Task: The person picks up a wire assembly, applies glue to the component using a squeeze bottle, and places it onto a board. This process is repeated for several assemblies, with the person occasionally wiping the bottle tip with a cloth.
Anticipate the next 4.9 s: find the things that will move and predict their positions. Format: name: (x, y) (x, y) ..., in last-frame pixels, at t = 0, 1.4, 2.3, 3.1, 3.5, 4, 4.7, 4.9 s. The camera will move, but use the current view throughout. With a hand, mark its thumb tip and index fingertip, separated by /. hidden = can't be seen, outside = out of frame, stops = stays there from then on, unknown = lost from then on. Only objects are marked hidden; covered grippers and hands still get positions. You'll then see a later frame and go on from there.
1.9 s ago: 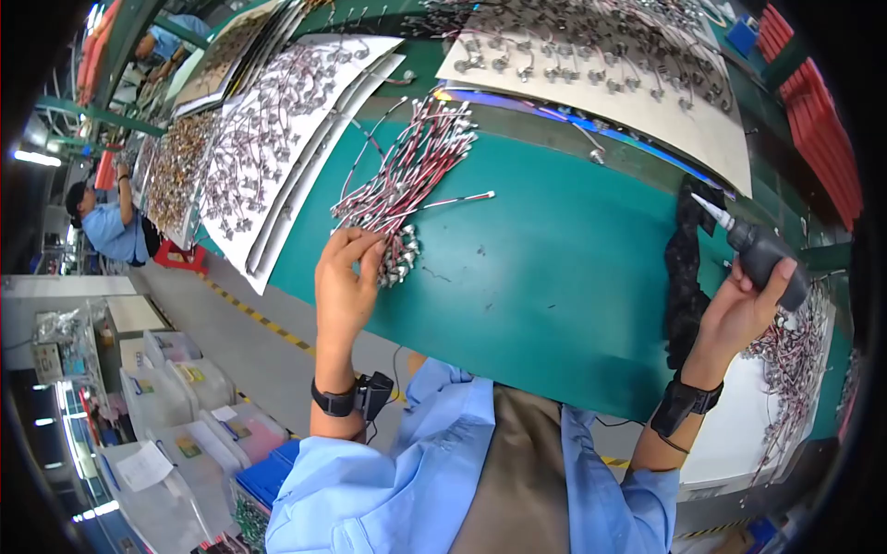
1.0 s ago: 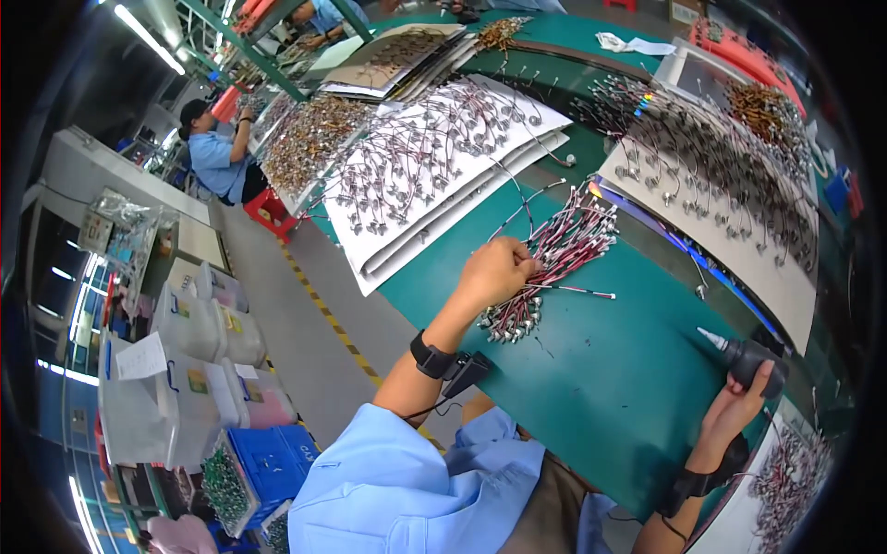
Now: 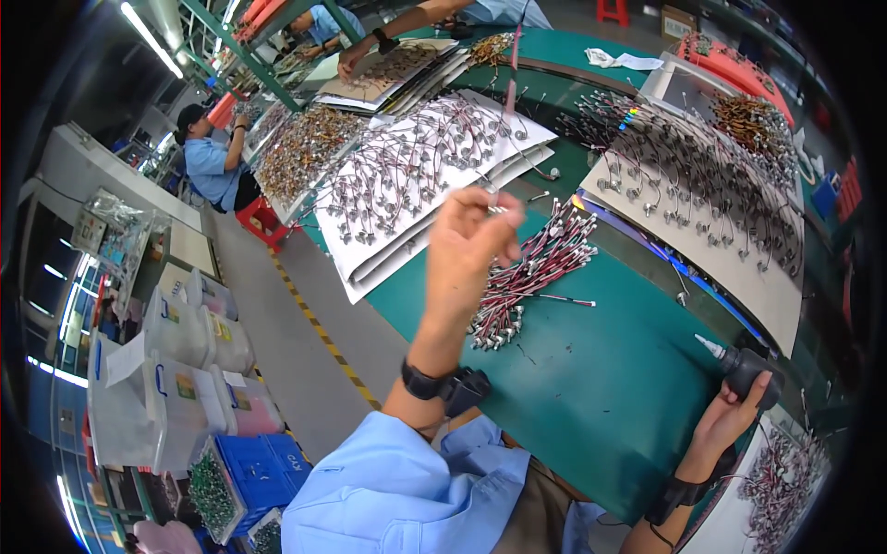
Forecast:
black glue squeeze bottle: (748, 374) (754, 395) (754, 386) (756, 393) (740, 401) (722, 401) stops
red-white wire assembly: (504, 152) (638, 273) (635, 275) (644, 285) (642, 290) (648, 303) stops
left hand: (514, 212)/(497, 203) (623, 327)/(623, 329) (625, 324)/(627, 326) (634, 340)/(640, 326) (629, 349)/(637, 336) (630, 354)/(637, 340) stops
right hand: (769, 378)/(757, 368) (772, 403)/(769, 376) (774, 396)/(767, 374) (772, 411)/(769, 376) (754, 417)/(765, 377) (718, 419)/(747, 377) unknown

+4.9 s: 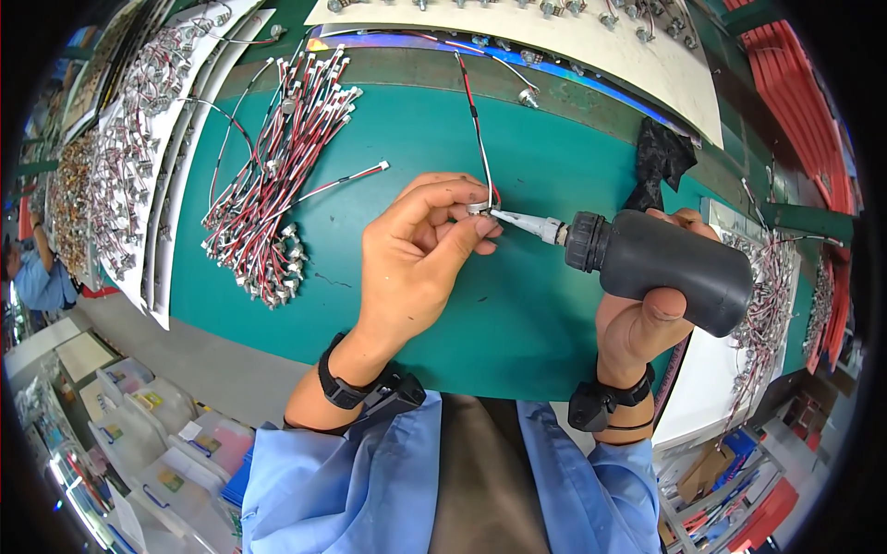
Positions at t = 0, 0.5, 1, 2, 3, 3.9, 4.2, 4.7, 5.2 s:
black glue squeeze bottle: (667, 266) (672, 267) (668, 264) (671, 259) (716, 250) (722, 258) (746, 265) (750, 267) (754, 259)
red-white wire assembly: (477, 133) (482, 132) (479, 130) (478, 131) (480, 135) (452, 120) outside (700, 38) (704, 70)
left hand: (481, 224)/(484, 197) (483, 225)/(486, 198) (480, 224)/(485, 197) (479, 224)/(481, 198) (492, 224)/(488, 196) (452, 177)/(442, 138) outside (691, 60)/(683, 49) (710, 28)/(695, 9)
right hand: (668, 314)/(697, 210) (670, 313)/(703, 211) (665, 309)/(699, 208) (661, 304)/(702, 214) (747, 280)/(730, 223) (754, 282)/(734, 228) (772, 287)/(757, 254) (771, 286)/(759, 265) (774, 285)/(766, 261)

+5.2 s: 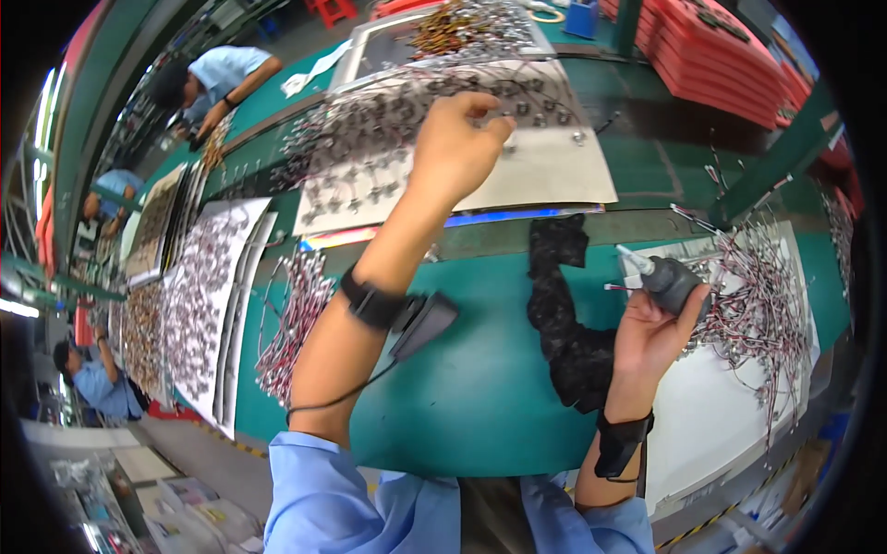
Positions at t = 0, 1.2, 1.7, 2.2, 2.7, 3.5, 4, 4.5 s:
black glue squeeze bottle: (671, 284) (577, 260) (577, 264) (584, 264) (580, 278) (572, 305) (508, 356) (501, 357)
red-white wire assembly: hidden hidden (278, 293) (252, 298) (287, 316) (328, 303) (382, 303) (384, 307)
left hand: (505, 128)/(498, 115) (283, 339)/(279, 337) (286, 318)/(277, 316) (252, 322)/(248, 318) (283, 330)/(280, 324) (344, 347)/(343, 334) (409, 361)/(402, 346) (409, 363)/(405, 347)
right hand: (707, 292)/(686, 276) (613, 249)/(592, 235) (615, 252)/(594, 238) (619, 254)/(598, 239) unknown

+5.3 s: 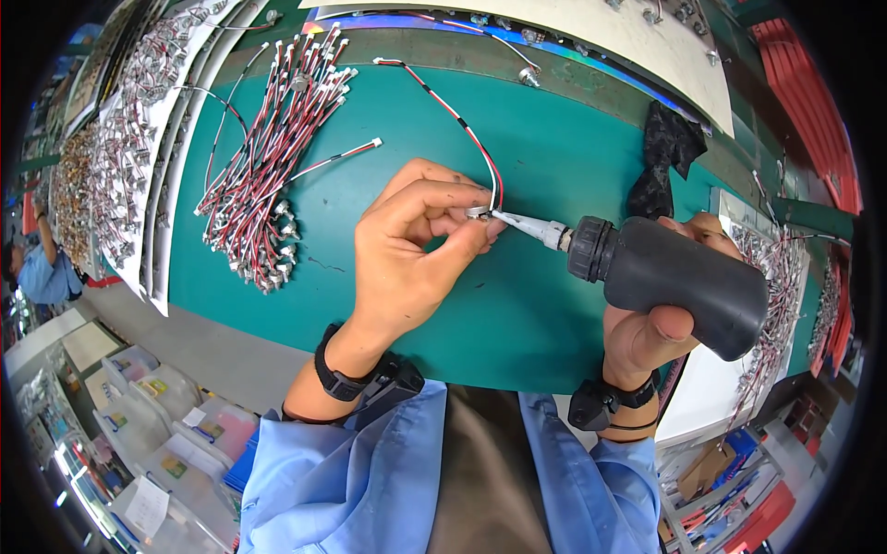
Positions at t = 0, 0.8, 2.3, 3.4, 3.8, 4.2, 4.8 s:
black glue squeeze bottle: (676, 278) (676, 275) (786, 253) (699, 184) (679, 178) (696, 180) (703, 201)
red-white wire assembly: (462, 122) (463, 123) outside (672, 23) stops
red-white wire assembly: hidden hidden hidden hidden (301, 63) (223, 62) (361, 119)
left hand: (480, 226)/(484, 199) (478, 226)/(482, 200) outside (247, 211)/(242, 198) (313, 73)/(300, 78) (231, 59)/(226, 61) (384, 176)/(382, 152)
right hand: (657, 352)/(706, 225) (656, 341)/(707, 225) (802, 260)/(787, 248) (744, 189)/(719, 173) (719, 179)/(696, 158) (737, 187)/(712, 162) (743, 215)/(712, 166)

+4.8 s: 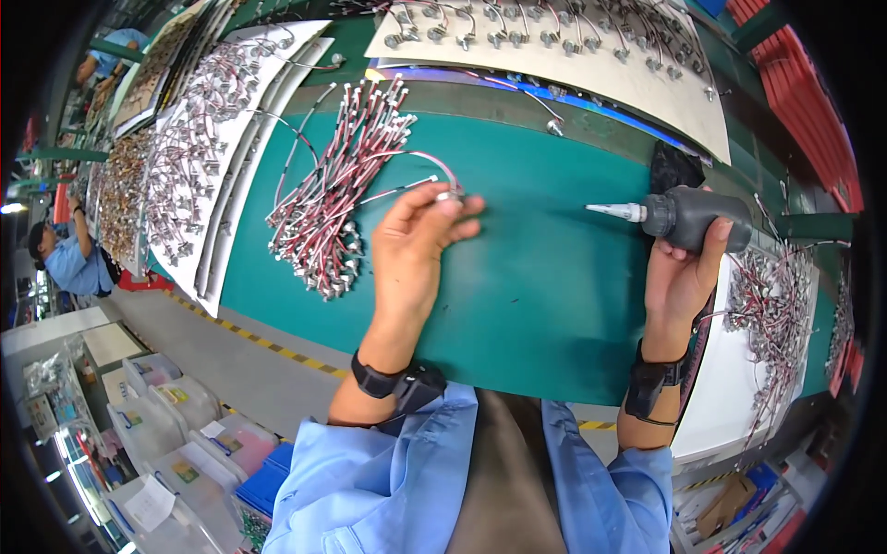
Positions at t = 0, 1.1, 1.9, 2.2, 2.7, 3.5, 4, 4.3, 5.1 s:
black glue squeeze bottle: (697, 220) (659, 270) (663, 269) (665, 268) (662, 268) (770, 259) (784, 273) (782, 275) (714, 215)
black cloth: (672, 173) (672, 173) (672, 173) (672, 173) (672, 173) (672, 173) (672, 173) (715, 254) (644, 258)
red-white wire assembly: (427, 158) (476, 168) (477, 169) (475, 167) (474, 168) outside (677, 52) (683, 74) (683, 74)
left hand: (444, 204)/(442, 185) (508, 246)/(509, 223) (506, 248)/(509, 224) (506, 247)/(508, 223) (505, 247)/(507, 222) (645, 27)/(634, 11) (685, 82)/(681, 71) (673, 167)/(660, 144) (593, 211)/(590, 220)
right hand: (730, 226)/(704, 191) (658, 306)/(688, 220) (654, 307)/(692, 223) (653, 305)/(694, 225) (651, 302)/(691, 224) (787, 260)/(776, 251) (800, 279)/(784, 273) (799, 280)/(782, 274) (736, 203)/(714, 193)

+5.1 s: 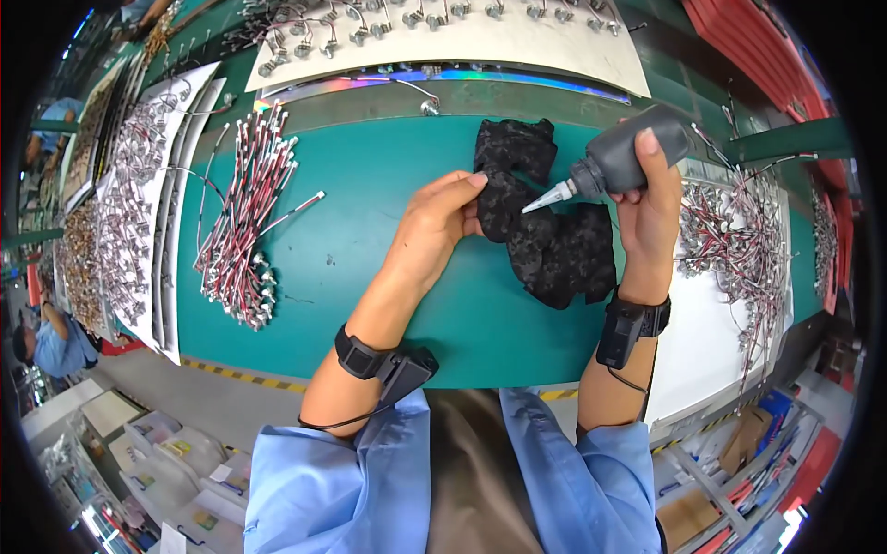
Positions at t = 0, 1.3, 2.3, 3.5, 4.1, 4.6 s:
black glue squeeze bottle: (631, 152) (701, 165) (564, 174) (582, 179) (529, 239) (527, 238)
black cloth: (534, 222) (599, 201) (551, 125) stops
red-white wire assembly: hidden hidden (237, 304) (288, 150) (349, 161) (350, 165)
left hand: (484, 183)/(483, 193) (591, 195)/(580, 159) (244, 312)/(235, 309) (326, 233)/(318, 212) (386, 239)/(380, 219) (389, 240)/(383, 220)
right hand: (653, 132)/(628, 127) (744, 175)/(716, 149) (615, 151)/(586, 156) (615, 179)/(587, 135) (524, 291)/(560, 171) (518, 287)/(562, 174)

